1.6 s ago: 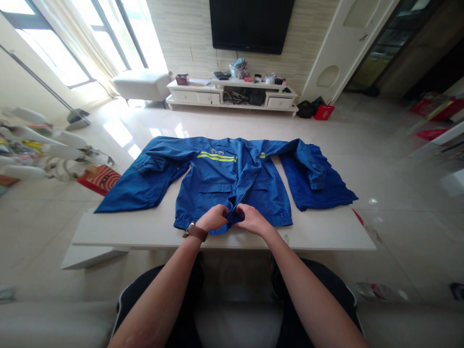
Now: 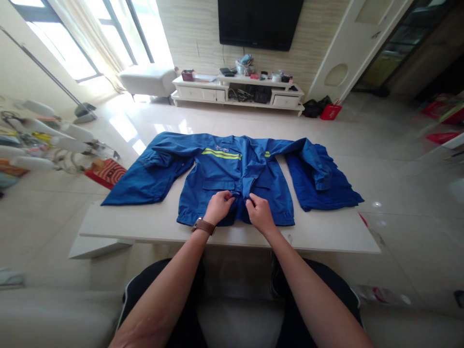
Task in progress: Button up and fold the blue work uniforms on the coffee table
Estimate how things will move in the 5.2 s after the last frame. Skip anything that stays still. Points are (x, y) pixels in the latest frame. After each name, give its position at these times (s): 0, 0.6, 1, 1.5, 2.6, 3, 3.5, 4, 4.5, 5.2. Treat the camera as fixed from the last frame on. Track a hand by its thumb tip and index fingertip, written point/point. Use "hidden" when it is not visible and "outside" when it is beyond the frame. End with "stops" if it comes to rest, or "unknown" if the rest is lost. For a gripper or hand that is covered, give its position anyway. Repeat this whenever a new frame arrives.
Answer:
left hand: (235, 199)/(233, 204) (254, 228)/(259, 246) unknown
right hand: (248, 200)/(250, 208) (269, 187)/(265, 188) (263, 188)/(262, 188) (244, 205)/(239, 205) (244, 203)/(242, 203) stops

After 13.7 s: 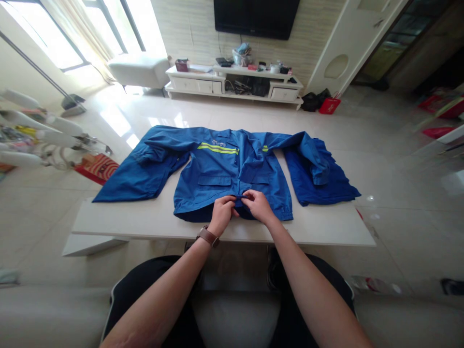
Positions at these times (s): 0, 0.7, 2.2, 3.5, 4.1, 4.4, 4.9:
left hand: (237, 203)/(239, 201) (241, 194)/(240, 195) (242, 199)/(239, 197) (228, 223)/(230, 220) (234, 218)/(237, 220) (242, 218)/(239, 221) (239, 229)/(236, 233)
right hand: (242, 199)/(241, 199) (243, 192)/(242, 193) (244, 193)/(242, 195) (238, 229)/(237, 232) (245, 204)/(244, 209) (246, 202)/(246, 208) (245, 207)/(244, 193)

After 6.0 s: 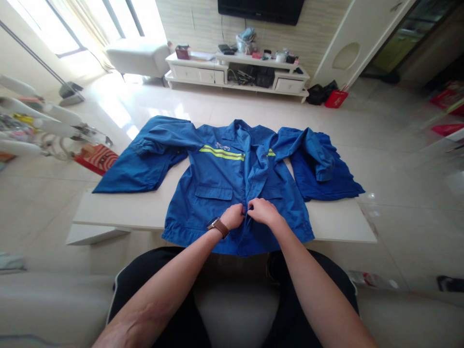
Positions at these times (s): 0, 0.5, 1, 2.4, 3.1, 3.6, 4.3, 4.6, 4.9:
left hand: (242, 216)/(244, 215) (240, 208)/(243, 209) (238, 206)/(243, 206) (240, 199)/(239, 200) (242, 199)/(236, 192) (239, 201)/(241, 195) (247, 223)/(244, 218) (247, 229)/(248, 224) (237, 217)/(246, 206)
right hand: (251, 212)/(248, 213) (249, 207)/(244, 206) (248, 205)/(242, 202) (244, 199)/(241, 200) (244, 195)/(244, 197) (243, 198)/(244, 199) (250, 195)/(247, 197) (252, 200)/(249, 200) (255, 200)/(253, 199)

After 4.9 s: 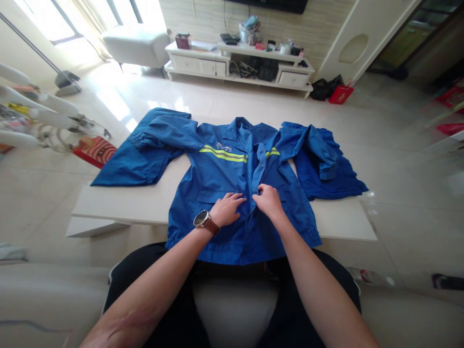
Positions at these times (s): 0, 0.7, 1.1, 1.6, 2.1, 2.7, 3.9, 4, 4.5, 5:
left hand: (238, 212)/(247, 202) (242, 210)/(243, 208) (243, 205)/(245, 205) (242, 199)/(245, 199) (242, 197)/(247, 196) (248, 192)/(245, 197) (247, 192)/(241, 190) (246, 192)/(240, 190) (250, 191)/(246, 200) (247, 193)/(244, 197)
right hand: (256, 196)/(254, 195) (257, 204)/(255, 204) (253, 203)/(250, 202) (250, 203)/(247, 201) (249, 195)/(246, 200) (249, 195)/(246, 198) stops

